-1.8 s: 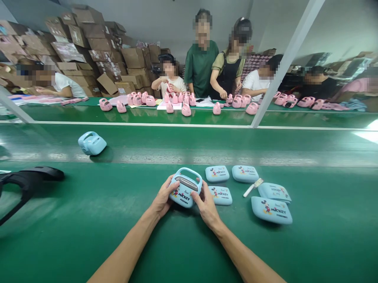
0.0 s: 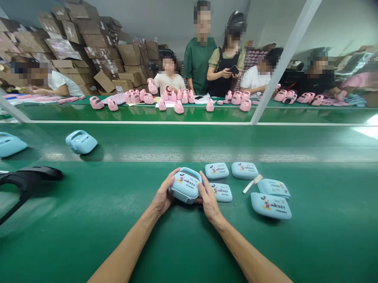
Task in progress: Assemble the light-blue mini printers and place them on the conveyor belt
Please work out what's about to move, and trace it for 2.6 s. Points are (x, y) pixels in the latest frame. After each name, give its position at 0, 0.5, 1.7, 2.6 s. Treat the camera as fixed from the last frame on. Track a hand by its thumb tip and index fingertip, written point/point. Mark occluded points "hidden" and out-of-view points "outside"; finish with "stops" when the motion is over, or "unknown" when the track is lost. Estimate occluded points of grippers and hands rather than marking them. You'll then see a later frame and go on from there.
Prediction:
light-blue Mickey mini printer with handle: (185, 186) (184, 184) (178, 180) (181, 180)
left hand: (175, 175)/(180, 168) (170, 170)/(178, 167) (169, 172)/(168, 174) (174, 178)/(164, 174)
right hand: (199, 182)/(200, 173) (189, 192)/(195, 171) (185, 198)/(193, 176) (191, 194)/(195, 179)

